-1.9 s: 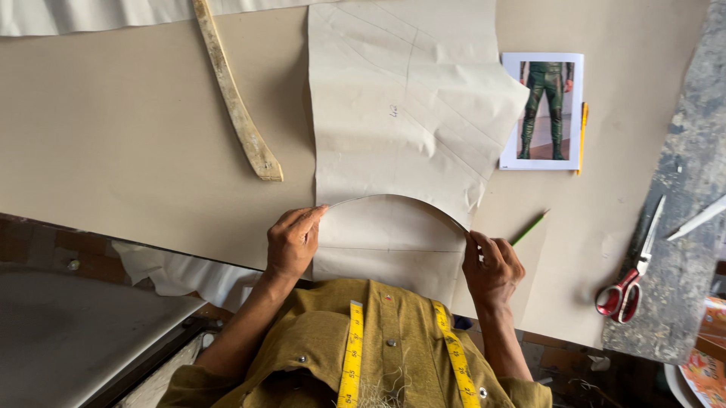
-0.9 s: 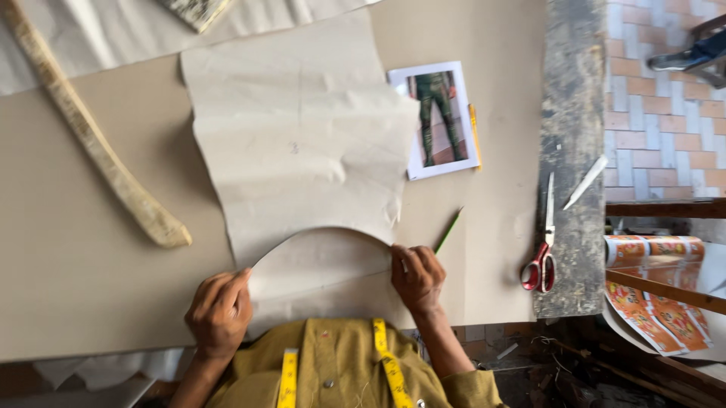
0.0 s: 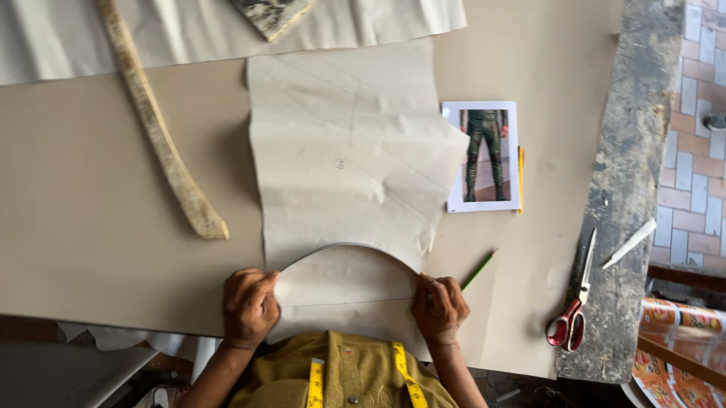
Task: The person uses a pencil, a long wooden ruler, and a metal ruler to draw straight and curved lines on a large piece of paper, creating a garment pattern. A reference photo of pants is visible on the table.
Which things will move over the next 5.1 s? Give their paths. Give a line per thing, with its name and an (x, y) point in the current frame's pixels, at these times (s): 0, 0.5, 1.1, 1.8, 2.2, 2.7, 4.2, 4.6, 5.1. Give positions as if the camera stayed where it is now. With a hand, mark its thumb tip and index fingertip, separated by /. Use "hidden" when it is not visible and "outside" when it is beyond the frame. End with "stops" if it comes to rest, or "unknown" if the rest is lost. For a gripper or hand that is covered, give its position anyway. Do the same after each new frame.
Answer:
right hand: (423, 275)/(424, 276) (430, 274)/(433, 276) (428, 279)/(428, 278) (428, 277)/(425, 273) (435, 280)/(428, 270) (442, 286)/(432, 275) (437, 275)/(432, 272) stops

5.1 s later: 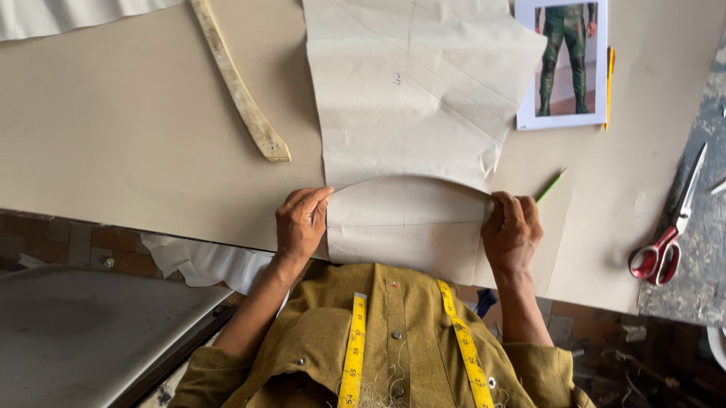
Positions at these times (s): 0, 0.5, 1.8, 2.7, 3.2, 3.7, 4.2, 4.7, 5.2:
white paper pattern piece: (406, 102) (399, 101) (359, 140) (381, 116) (379, 115) (393, 105) (373, 6) (373, 44) (373, 44)
flexible metal ruler: (411, 176) (450, 116) (525, 136) (443, 162) (455, 167) (486, 131) (443, 149) (439, 163) (436, 182)
left hand: (327, 197)/(327, 183) (398, 217)/(387, 174) (321, 212)/(319, 172) (382, 68)/(357, 24) (351, 32)/outside outside outside (347, 12)/outside (378, 189)/(364, 142)
right hand: (502, 199)/(497, 196) (486, 207)/(485, 204) (531, 212)/(533, 204) (429, 252)/(425, 243) (430, 258)/(428, 251) (460, 239)/(456, 233) (442, 255)/(438, 249) (442, 256)/(437, 251) (432, 271)/(426, 274)

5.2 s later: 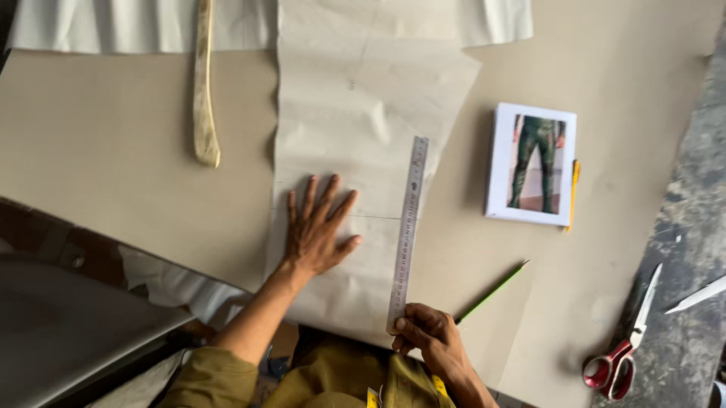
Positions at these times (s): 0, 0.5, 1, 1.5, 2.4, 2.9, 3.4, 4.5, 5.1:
flexible metal ruler: (407, 235) (351, 252) (357, 250) (353, 248) (350, 249) (352, 240) (351, 239) (348, 232) (347, 231)
green pencil: (491, 292) (491, 292) (491, 292) (491, 292) (491, 292) (491, 292) (491, 292) (394, 144) (392, 156)
left hand: (355, 235)/(346, 192) (347, 226)/(347, 183) (350, 228)/(346, 178) (354, 231)/(350, 182) (353, 234)/(347, 183) (353, 228)/(349, 176) (353, 226)/(351, 180) (355, 220)/(350, 172) (353, 220)/(350, 172)
right hand: (396, 320)/(391, 322) (352, 333)/(351, 334) (358, 330)/(355, 333) (356, 330)/(357, 320) (353, 331)/(355, 322) (356, 321)/(357, 317) (354, 319)/(357, 315) (385, 166)/(412, 137) (417, 155)/(398, 148)

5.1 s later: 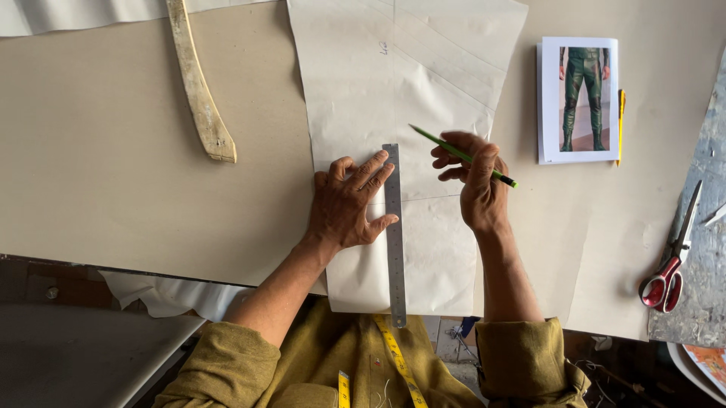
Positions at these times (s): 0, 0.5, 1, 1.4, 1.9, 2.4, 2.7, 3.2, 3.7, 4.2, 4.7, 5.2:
green pencil: (463, 156) (452, 174) (458, 174) (452, 172) (448, 172) (448, 170) (448, 171) (455, 177) (439, 150) (455, 201) (441, 265) (441, 294)
left hand: (399, 222)/(386, 168) (391, 226)/(388, 172) (385, 226)/(385, 172) (391, 229)/(384, 170) (391, 231)/(382, 170) (392, 232)/(384, 170) (391, 234)/(384, 169) (390, 227)/(382, 164) stops
right hand: (485, 148)/(449, 137) (439, 164)/(435, 154) (446, 163)/(439, 151) (440, 162)/(438, 143) (437, 163)/(437, 144) (437, 163)/(437, 144) (436, 163)/(438, 143) (449, 162)/(437, 152) (422, 137)/(415, 141) (443, 183)/(431, 184) (426, 239)/(420, 238) (424, 272)/(422, 270)

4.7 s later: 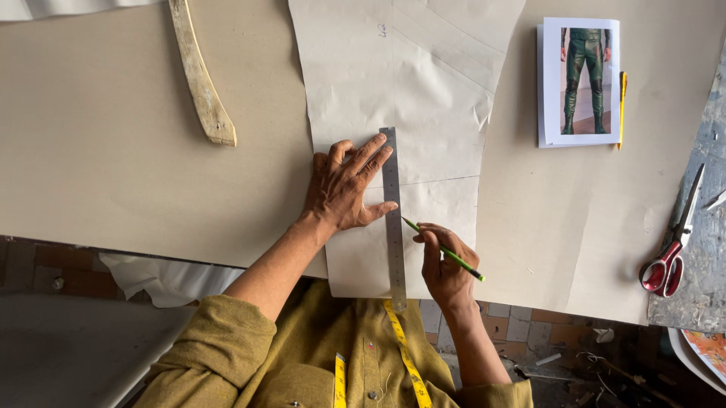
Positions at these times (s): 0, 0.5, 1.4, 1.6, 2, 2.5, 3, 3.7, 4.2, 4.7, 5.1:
white paper pattern piece: (394, 78) (394, 78) (394, 78) (398, 78) (404, 53) (385, 12) (427, 63) (428, 64) (429, 90) (434, 122) (418, 124)
flexible metal ruler: (394, 220) (396, 218) (389, 216) (389, 217) (402, 157) (385, 153) (418, 196) (456, 220) (441, 215) (424, 210) (438, 179)
green pencil: (444, 249) (442, 278) (439, 288) (438, 288) (544, 334) (526, 345) (417, 263) (539, 254) (496, 267) (519, 258) (515, 257)
left hand: (393, 211)/(384, 149) (392, 210)/(385, 149) (386, 209)/(387, 149) (384, 208)/(385, 151) (400, 144)/(396, 87) (387, 136)/(381, 79) (406, 177)/(407, 128) (374, 184)/(360, 146) (333, 193)/(328, 153) (348, 239)/(335, 189) (367, 242)/(371, 194)
right hand: (428, 223)/(423, 222) (426, 257)/(424, 255) (422, 263)/(419, 262) (420, 266)/(418, 264) (532, 315)/(509, 316) (494, 321)/(512, 318) (412, 287)/(432, 253) (533, 255)/(525, 256) (495, 257)/(481, 250) (510, 245)/(503, 235) (495, 249)/(493, 243)

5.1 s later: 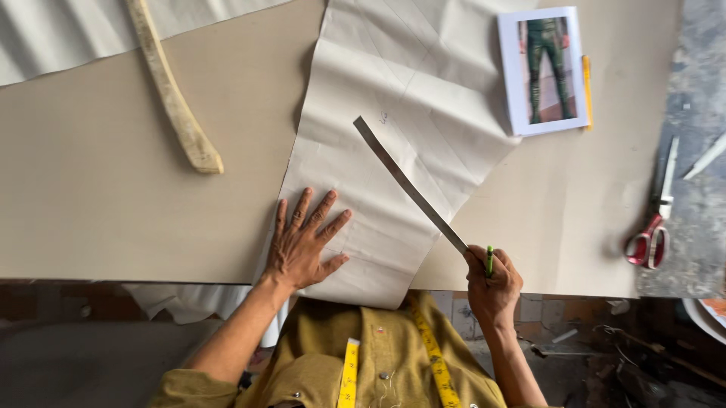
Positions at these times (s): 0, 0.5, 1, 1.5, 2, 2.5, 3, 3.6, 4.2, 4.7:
white paper pattern piece: (389, 142) (363, 165) stops
flexible metal ruler: (412, 192) (374, 225) (356, 220) (341, 230) (342, 225) (338, 233) (338, 238) (339, 236) (336, 241) (337, 243)
green pencil: (489, 262) (437, 284) (400, 273) (394, 273) (400, 263) (406, 255) (411, 246) (410, 248) (412, 244) (414, 238)
left hand: (349, 256)/(349, 210) (324, 181)/(333, 157) (307, 175)/(317, 166) (294, 189)/(302, 183) (286, 199)/(294, 192) (281, 210)/(289, 200) (278, 221)/(283, 212) stops
right hand: (470, 255)/(468, 249) (425, 273)/(426, 273) (387, 283)/(393, 280) (390, 281)/(391, 282) (394, 277)/(395, 274) (400, 268)/(398, 266) (404, 260)/(402, 260) (402, 261)/(402, 262) (401, 254)/(400, 257) (401, 249)/(400, 254)

